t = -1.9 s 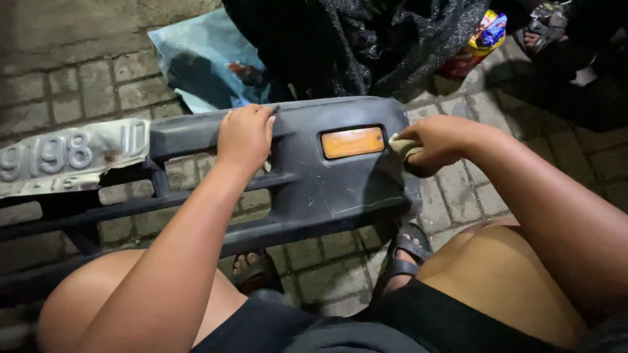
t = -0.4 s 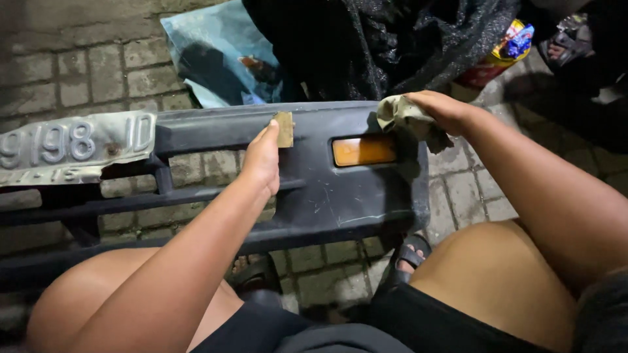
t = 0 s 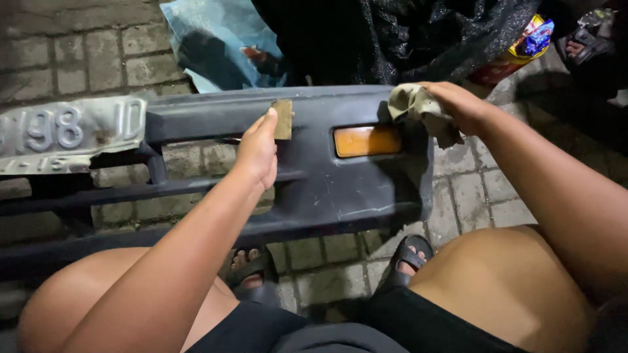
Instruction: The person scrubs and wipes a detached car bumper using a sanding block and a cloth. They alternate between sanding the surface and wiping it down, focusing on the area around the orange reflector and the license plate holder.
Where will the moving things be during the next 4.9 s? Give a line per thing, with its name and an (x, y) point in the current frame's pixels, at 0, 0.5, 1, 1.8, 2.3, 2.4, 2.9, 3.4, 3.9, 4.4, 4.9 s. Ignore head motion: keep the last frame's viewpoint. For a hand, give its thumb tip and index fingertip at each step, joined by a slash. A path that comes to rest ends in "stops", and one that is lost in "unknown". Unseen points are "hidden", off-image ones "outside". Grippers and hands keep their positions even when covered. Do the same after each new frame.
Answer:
folded brown sandpaper: (282, 120) (279, 109) (287, 120) (226, 204) (217, 282) (237, 262) (279, 138) (256, 127) (282, 132) (283, 133) (278, 113)
beige cloth: (422, 111) (416, 116) (408, 135) (463, 236) (474, 281) (474, 291) (430, 202) (399, 175) (408, 125) (411, 127) (417, 111)
dark gray car bumper with license plate: (224, 182) (226, 163) (238, 154) (207, 171) stops
left hand: (273, 109)/(282, 107) (270, 100)/(279, 96) (279, 108)/(288, 107) (210, 180)/(242, 165) (212, 279)/(257, 247) (229, 271)/(272, 226) (278, 138)/(276, 145) (255, 133)/(255, 135) (276, 140)/(276, 131) (276, 146)/(276, 139) (265, 119)/(272, 107)
right hand: (424, 98)/(401, 97) (427, 110)/(407, 107) (413, 138)/(400, 115) (460, 232)/(441, 208) (484, 292)/(481, 279) (486, 306)/(477, 280) (443, 222)/(447, 198) (404, 190)/(397, 156) (403, 137)/(417, 112) (411, 142)/(416, 114) (417, 124)/(423, 97)

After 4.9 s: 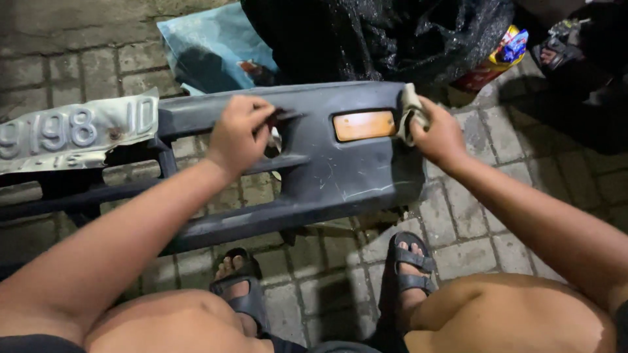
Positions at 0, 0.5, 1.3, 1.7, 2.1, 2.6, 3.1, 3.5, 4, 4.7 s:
folded brown sandpaper: (279, 117) (289, 104) stops
beige cloth: (410, 112) (353, 126) (416, 125) (339, 182) (427, 126) (437, 161) (411, 155) (392, 167) (415, 104) (382, 116)
left hand: (266, 123)/(273, 111) (286, 118)/(297, 102) stops
right hand: (411, 124)/(415, 98) (366, 150)/(355, 114) (421, 144)/(421, 117) (363, 204)/(343, 183) (436, 146)/(428, 117) (436, 171)/(434, 157) (417, 182)/(415, 154) (395, 200)/(388, 165) (410, 133)/(419, 90) (391, 150)/(385, 113)

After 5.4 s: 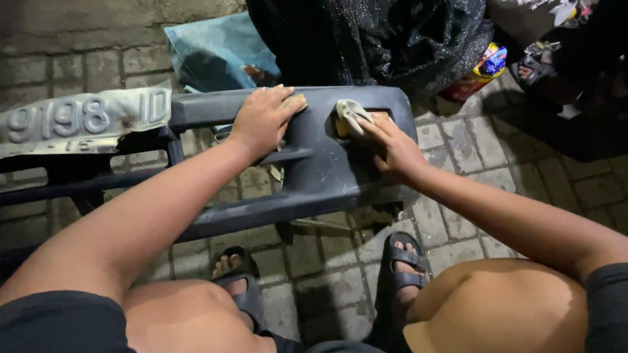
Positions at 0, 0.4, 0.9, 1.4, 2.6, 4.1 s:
beige cloth: (352, 118) (341, 166) (399, 143) (376, 155) (323, 193) (322, 195)
right hand: (376, 157)/(359, 120) (370, 184)/(354, 171) (411, 178)/(407, 158) (400, 176)/(387, 155) (338, 211)/(322, 208) (348, 207)/(326, 206)

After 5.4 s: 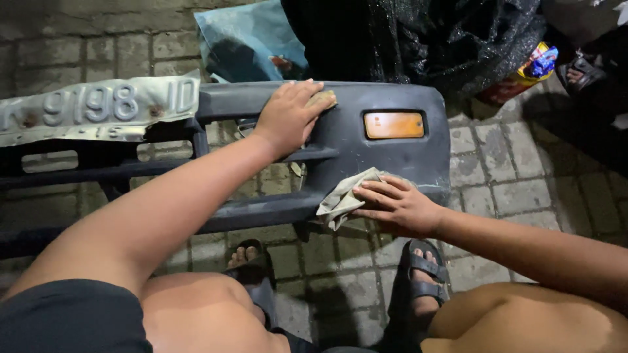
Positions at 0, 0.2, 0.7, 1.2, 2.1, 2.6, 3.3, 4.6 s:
beige cloth: (347, 197) (347, 197) (348, 197) (361, 164) (397, 112) (347, 195) (389, 115) (377, 124)
right hand: (373, 224)/(354, 213) (372, 220)/(354, 212) (374, 217)/(356, 213) (392, 181)/(377, 177) (416, 147)/(409, 122) (364, 211)/(359, 210) (414, 143)/(402, 121) (398, 145)/(391, 123)

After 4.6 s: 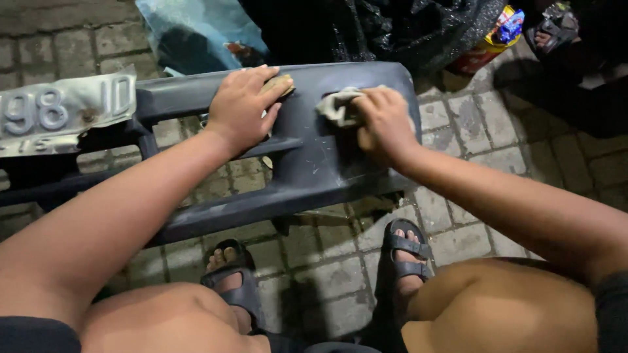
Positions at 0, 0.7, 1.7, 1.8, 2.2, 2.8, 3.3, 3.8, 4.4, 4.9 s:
folded brown sandpaper: (280, 85) (275, 82) (310, 123) (312, 127) (306, 118) (298, 149) (268, 139) (239, 111) (220, 101) (228, 109)
beige cloth: (341, 107) (361, 153) (359, 154) (359, 155) (359, 155) (361, 153) (331, 165) (291, 55) (305, 112) (323, 53)
left hand: (280, 107)/(288, 82) (271, 98)/(274, 74) (312, 154)/(321, 120) (316, 169)/(325, 125) (312, 158)/(320, 115) (288, 171)/(303, 145) (255, 151)/(265, 139) (224, 130)/(232, 113) (208, 118)/(215, 106) (212, 129)/(218, 115)
right hand: (365, 128)/(355, 104) (360, 173)/(361, 165) (360, 173)/(360, 165) (361, 174)/(361, 165) (360, 176)/(362, 165) (361, 172)/(362, 165) (335, 187)/(324, 183) (320, 83)/(305, 51) (277, 156)/(259, 133) (338, 70)/(333, 56)

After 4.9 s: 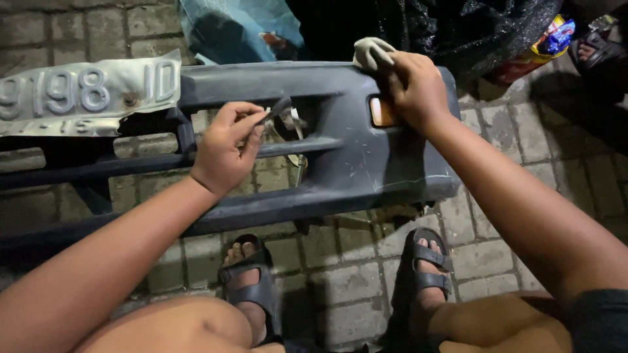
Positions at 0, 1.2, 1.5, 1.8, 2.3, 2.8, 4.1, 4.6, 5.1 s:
folded brown sandpaper: (278, 108) (295, 140) (287, 113) (287, 109) (289, 111) (290, 116) (293, 123) (309, 126) (270, 129)
beige cloth: (374, 55) (463, 71) (402, 69) (322, 160) (302, 194) (483, 188) (420, 126) (407, 141) hidden
left hand: (261, 128)/(267, 113) (277, 154)/(291, 137) (271, 131)/(279, 115) (269, 128)/(278, 113) (273, 129)/(276, 118) (272, 133)/(281, 118) (275, 141)/(283, 126) (303, 139)/(311, 124) (267, 153)/(277, 137)
right hand: (388, 74)/(384, 58) (465, 92)/(466, 85) (411, 106)/(409, 86) (348, 201)/(336, 168) (326, 206)/(316, 193) (531, 184)/(491, 183) (445, 190)/(442, 181) (432, 187)/(425, 140) outside

